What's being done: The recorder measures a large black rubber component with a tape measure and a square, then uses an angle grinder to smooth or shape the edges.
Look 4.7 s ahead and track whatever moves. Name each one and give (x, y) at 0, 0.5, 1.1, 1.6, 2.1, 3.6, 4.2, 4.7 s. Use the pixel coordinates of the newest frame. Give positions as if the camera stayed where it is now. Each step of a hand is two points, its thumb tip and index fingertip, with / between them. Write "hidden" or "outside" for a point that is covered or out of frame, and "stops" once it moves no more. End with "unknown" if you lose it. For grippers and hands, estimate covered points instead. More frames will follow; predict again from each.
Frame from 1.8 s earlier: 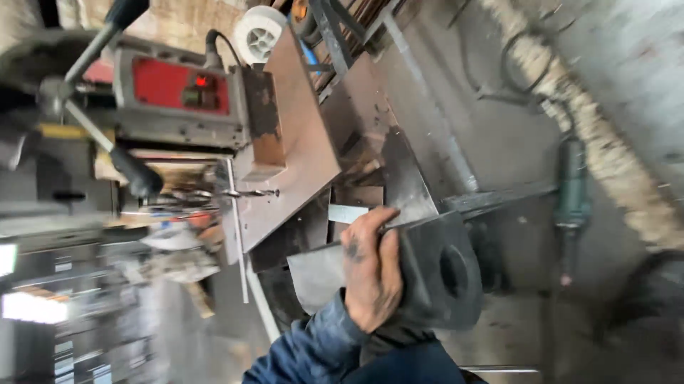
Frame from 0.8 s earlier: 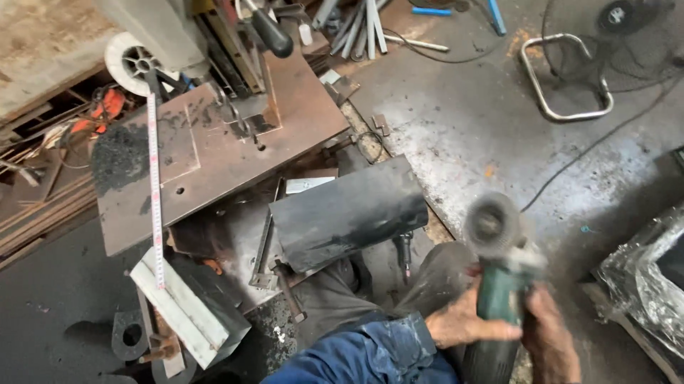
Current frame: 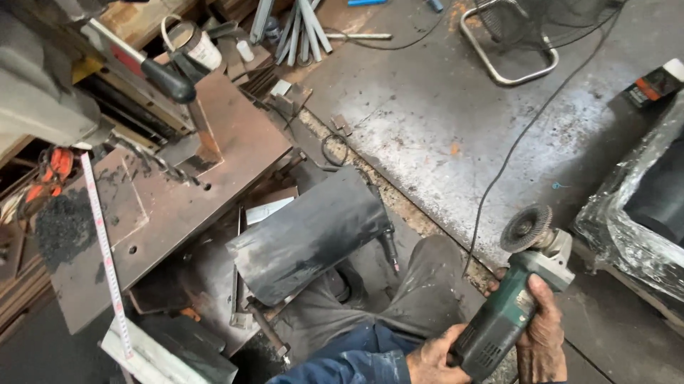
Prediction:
large black rubber component: (310, 235) (310, 235) (329, 222) (336, 218) (340, 220) stops
green angle grinder: (515, 297) (515, 283) (435, 232) (416, 220) (412, 214) (401, 200) (415, 220) (420, 235)
left hand: (475, 377)/(475, 332) (421, 309)/(422, 291) (338, 178)/(329, 186) (337, 177)/(335, 184) (336, 181)/(337, 185) stops
right hand: (535, 279)/(511, 266) (527, 267)/(517, 250) (436, 246)/(430, 218) (421, 236)/(406, 211) (421, 229)/(403, 205) (411, 218)/(394, 196) (424, 235)/(405, 211) (431, 251)/(408, 221)

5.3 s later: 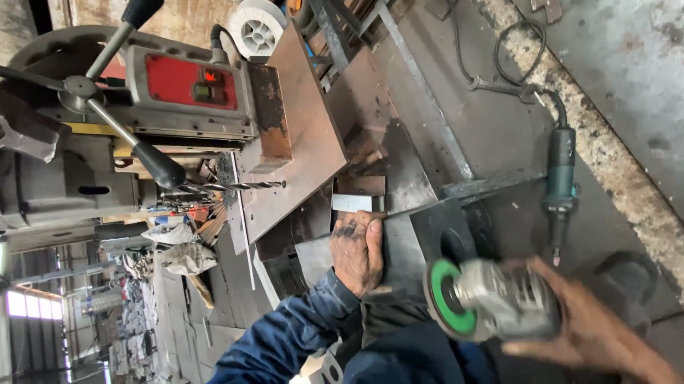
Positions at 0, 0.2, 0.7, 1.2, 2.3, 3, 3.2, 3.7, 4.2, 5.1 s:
green angle grinder: (504, 301) (490, 270) (491, 276) (492, 264) (491, 259) (522, 320) (508, 290) (518, 301) (525, 302) (536, 314)
right hand: (505, 349)/(500, 271) (494, 321)/(490, 246) (494, 330)/(493, 253) (494, 321)/(495, 250) (489, 312)/(494, 245) (522, 361)/(527, 286) (506, 341)/(512, 267) (523, 350)/(523, 277) (521, 344)/(528, 284) (530, 354)/(541, 293)

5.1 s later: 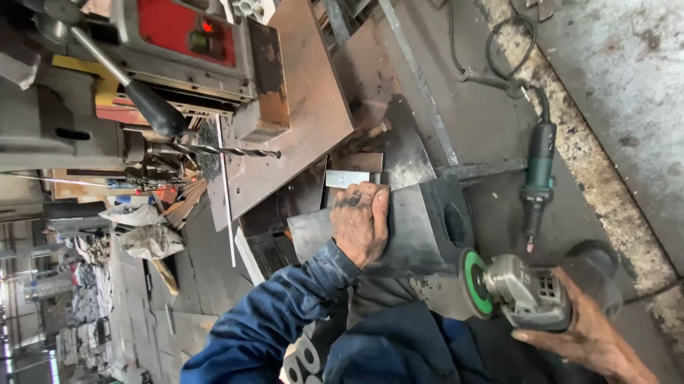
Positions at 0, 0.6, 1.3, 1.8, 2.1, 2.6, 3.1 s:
green angle grinder: (524, 293) (517, 282) (509, 264) (512, 274) (498, 228) (499, 228) (504, 224)
right hand: (516, 331)/(528, 274) (513, 322)/(526, 264) (504, 304)/(519, 244) (503, 310)/(510, 244) (489, 275)/(503, 215) (497, 278)/(521, 201) (493, 276)/(518, 210)

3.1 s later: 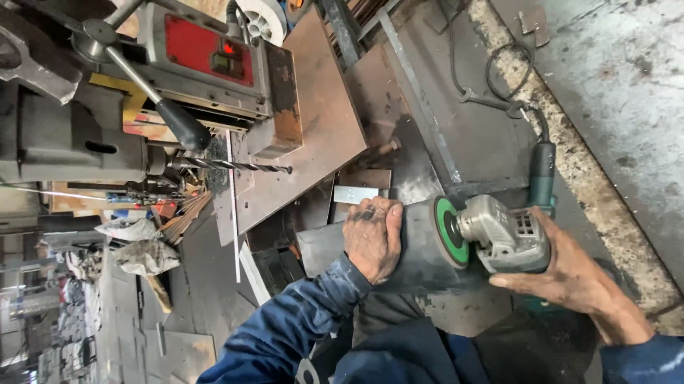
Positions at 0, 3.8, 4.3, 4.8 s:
large black rubber component: (393, 247) (367, 248) (386, 232) (360, 234)
green angle grinder: (504, 237) hidden hidden outside
left hand: (395, 211)/(397, 209) (284, 275)/(279, 257) (296, 235)/(288, 210) outside

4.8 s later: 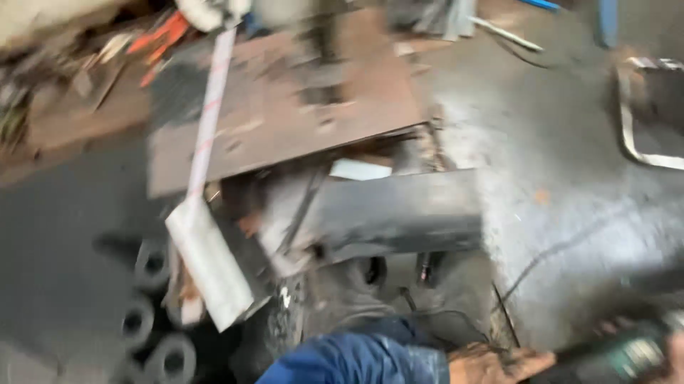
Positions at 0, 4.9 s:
steel try square: (299, 219) (147, 265)
left hand: outside/(541, 358) (159, 279)/(164, 276)

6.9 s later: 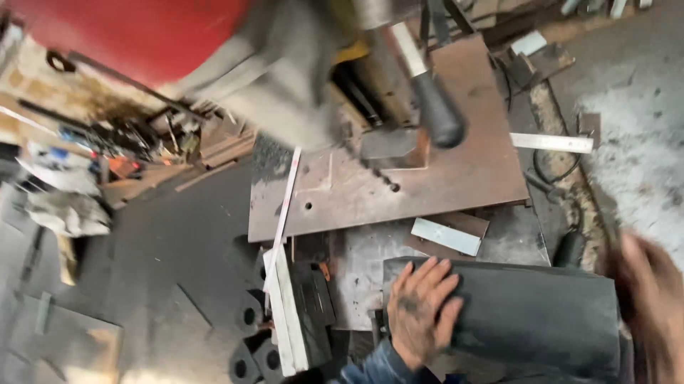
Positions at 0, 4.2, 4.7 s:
large black rubber component: (502, 318) (502, 278) (387, 260)
left hand: (456, 301)/(449, 272) (391, 260)/(387, 234) (346, 282)/(318, 256)
right hand: (623, 242)/(611, 250) (583, 333)/(599, 333) (450, 258)/(453, 262)

